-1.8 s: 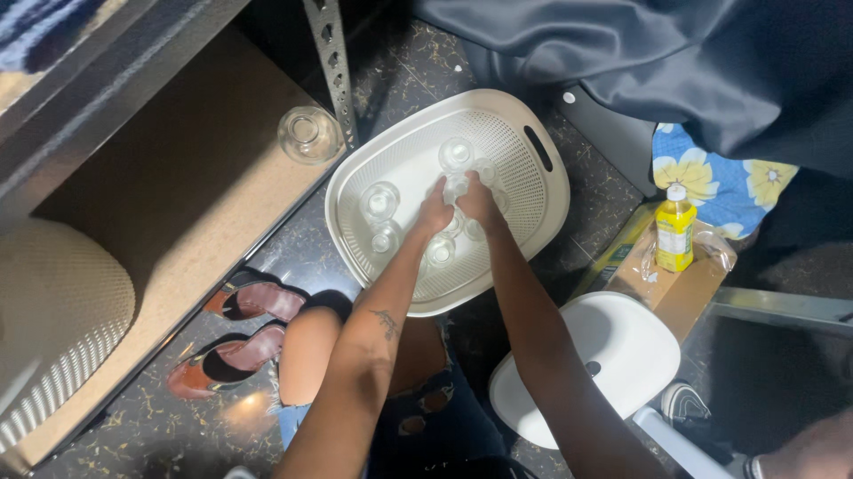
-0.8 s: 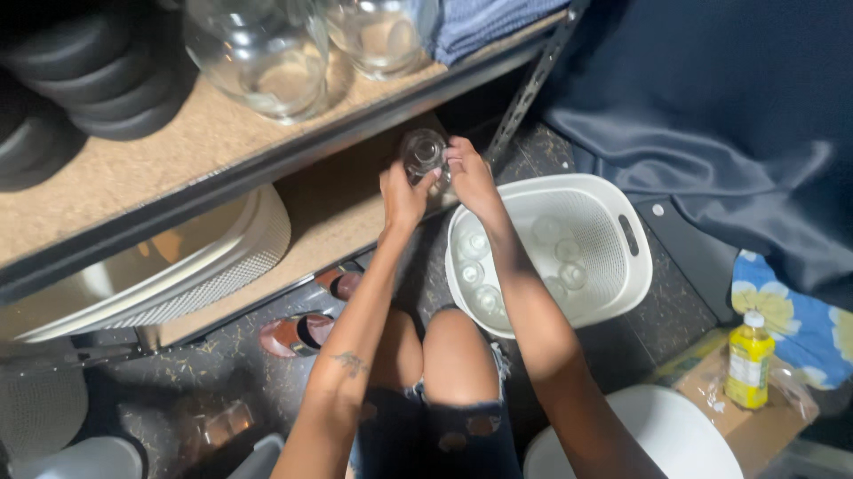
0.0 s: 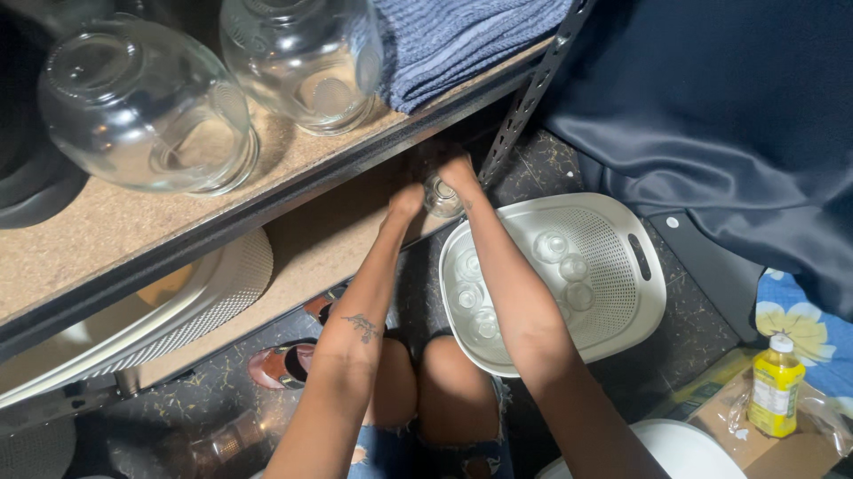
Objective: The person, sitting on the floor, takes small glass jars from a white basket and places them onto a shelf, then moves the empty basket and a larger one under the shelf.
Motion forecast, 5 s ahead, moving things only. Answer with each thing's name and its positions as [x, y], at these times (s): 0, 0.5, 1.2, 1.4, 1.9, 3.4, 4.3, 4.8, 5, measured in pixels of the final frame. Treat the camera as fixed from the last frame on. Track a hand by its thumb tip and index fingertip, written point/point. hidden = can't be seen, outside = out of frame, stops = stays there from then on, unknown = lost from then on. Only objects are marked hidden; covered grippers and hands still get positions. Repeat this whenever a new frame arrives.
small clear glass jar: [550, 246] [550, 246] [550, 246] [557, 254] [559, 262] [381, 197] [399, 183] stops
left hand: [422, 190]/[421, 198] [417, 186]/[416, 198] [543, 263]/[545, 244] [551, 262]/[552, 241] [562, 278]/[556, 247] [379, 218]/[378, 229] [365, 207]/[366, 212] [520, 292]/[518, 263] [518, 292]/[513, 265]
right hand: [433, 154]/[435, 156] [443, 167]/[443, 173] [586, 263]/[591, 250] [591, 264]/[596, 249] [587, 272]/[593, 251] [383, 209]/[388, 205] [385, 231]/[396, 206] [579, 293]/[573, 275] [596, 295]/[590, 282]

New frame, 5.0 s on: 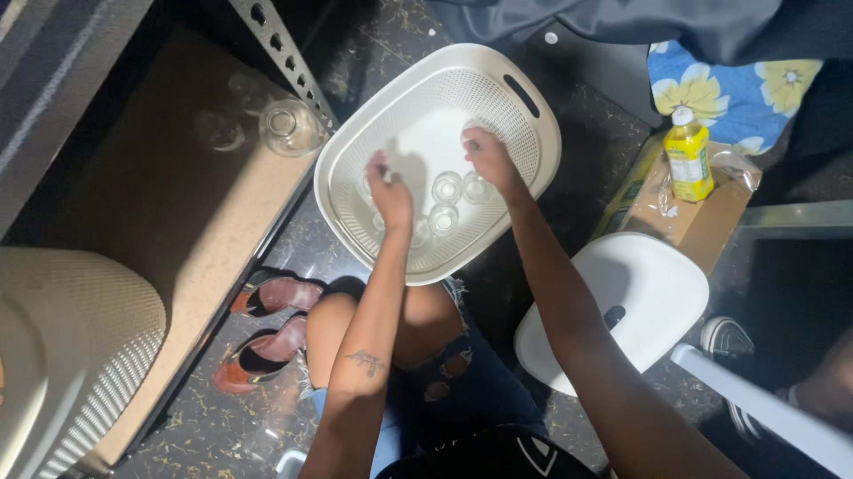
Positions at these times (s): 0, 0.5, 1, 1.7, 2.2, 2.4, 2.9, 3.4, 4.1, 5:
small clear glass jar: [372, 190] [371, 173] [357, 160] [247, 162] [249, 157] stops
small clear glass jar: [378, 221] [378, 221] [378, 221] [378, 221] [378, 221] [378, 221] [378, 221] [385, 202] [316, 205] [173, 165]
left hand: [397, 177]/[380, 153] [351, 169]/[359, 176] [348, 172]/[318, 157] [233, 171]/[210, 171] [238, 160]/[221, 167] [238, 161]/[224, 165] [339, 188]/[326, 180] [365, 204]/[373, 215] [345, 232]/[292, 203] [184, 176]/[187, 187]
right hand: [469, 143]/[461, 133] [371, 162]/[368, 154] [359, 153]/[359, 133] [249, 166]/[261, 144] [241, 168]/[255, 149] [257, 167]/[273, 147] [407, 145]/[404, 133] [371, 198]/[373, 192] [311, 187]/[313, 168] [144, 152]/[173, 132]

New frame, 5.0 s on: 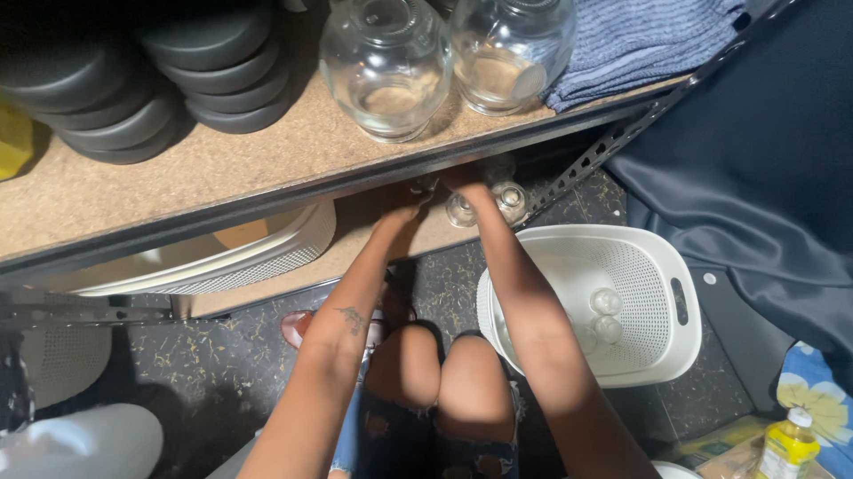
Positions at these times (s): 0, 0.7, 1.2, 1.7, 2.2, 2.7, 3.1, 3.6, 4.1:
small clear glass jar: hidden hidden hidden [523, 334] [535, 319] [508, 234] [445, 217] [441, 209] [441, 206]
left hand: [430, 192]/[413, 197] [430, 199]/[418, 198] [550, 292]/[554, 257] [548, 327]/[530, 305] [566, 319]/[535, 299] [520, 236]/[506, 220] [443, 211]/[429, 207] [438, 202]/[426, 205] [441, 205]/[419, 204]
right hand: [432, 165]/[448, 165] [461, 190]/[463, 191] [578, 257]/[567, 266] [533, 320]/[530, 320] [540, 325]/[542, 299] [511, 245]/[526, 228] [445, 222]/[460, 219] [442, 211]/[459, 212] [463, 226]/[477, 224]

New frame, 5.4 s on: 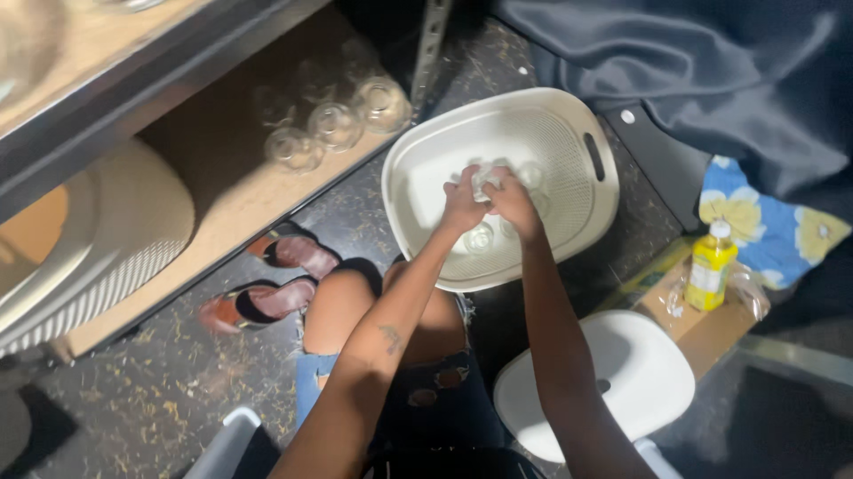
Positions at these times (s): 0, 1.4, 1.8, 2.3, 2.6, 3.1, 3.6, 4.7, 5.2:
small clear glass jar: [485, 182] [247, 113] [258, 113] [237, 123] stops
small clear glass jar: [530, 174] [530, 174] [530, 174] [530, 174] [530, 174] [526, 177] [456, 154] [256, 150] [247, 157]
left hand: [491, 204]/[475, 169] [224, 148]/[229, 150] [237, 151]/[245, 152] [422, 158]/[420, 118] [518, 176]/[522, 155] [520, 192]/[517, 160] [463, 174]/[443, 125] [261, 175]/[241, 170] [310, 194]/[268, 173]
right hand: [478, 184]/[487, 174] [294, 110]/[312, 109] [275, 103]/[290, 101] [488, 145]/[479, 129] [565, 172]/[568, 162] [526, 186]/[530, 155] [446, 163]/[457, 124] [243, 177]/[259, 154] [348, 192]/[342, 172]

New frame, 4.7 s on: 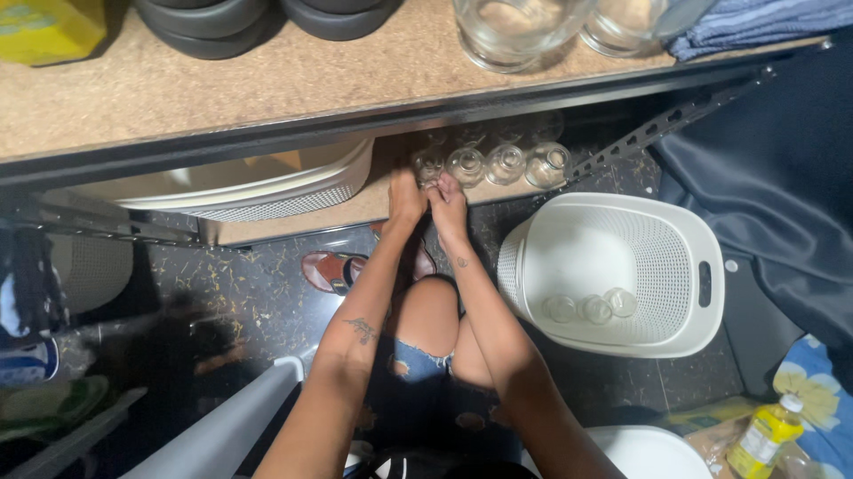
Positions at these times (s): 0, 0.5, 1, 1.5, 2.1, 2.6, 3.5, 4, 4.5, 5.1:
small clear glass jar: [560, 309] [560, 309] [566, 322] [574, 307] [484, 193] [391, 141] [390, 146] [376, 139] stops
left hand: [427, 187]/[413, 176] [494, 223]/[478, 194] [570, 297]/[552, 303] [583, 287]/[576, 292] [472, 213]/[461, 186] [393, 135]/[385, 132] [394, 139]/[384, 146] [501, 204]/[490, 178] [599, 300]/[595, 283] [598, 323]/[588, 296]
right hand: [427, 184]/[442, 171] [514, 234]/[515, 216] [597, 309]/[594, 305] [579, 295]/[583, 290] [478, 190]/[487, 171] [392, 122]/[402, 118] [402, 145]/[410, 123] [555, 215]/[539, 200] [627, 308]/[622, 306] [588, 303]/[595, 298]

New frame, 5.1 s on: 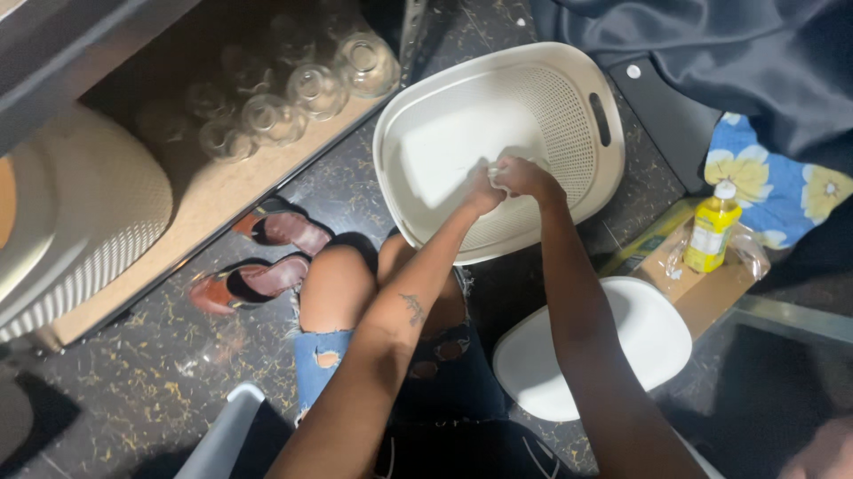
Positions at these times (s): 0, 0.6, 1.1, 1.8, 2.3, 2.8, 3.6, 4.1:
small clear glass jar: [498, 178] [300, 152] [177, 165] [166, 162] [152, 166] stops
small clear glass jar: [524, 164] [524, 164] [524, 164] [524, 164] [524, 164] [524, 164] [468, 172] [268, 185]
left hand: [507, 195]/[491, 171] [306, 185]/[254, 140] [181, 179]/[139, 175] [180, 177]/[159, 175] [253, 203]/[228, 187] [481, 189]/[473, 166] [480, 191]/[466, 154] [290, 211]/[233, 169]
right hand: [485, 182]/[497, 169] [282, 160]/[285, 134] [167, 175]/[174, 151] [151, 186]/[160, 155] [268, 197]/[254, 180] [514, 168]/[516, 157] [475, 159]/[476, 157] [281, 184]/[278, 163]

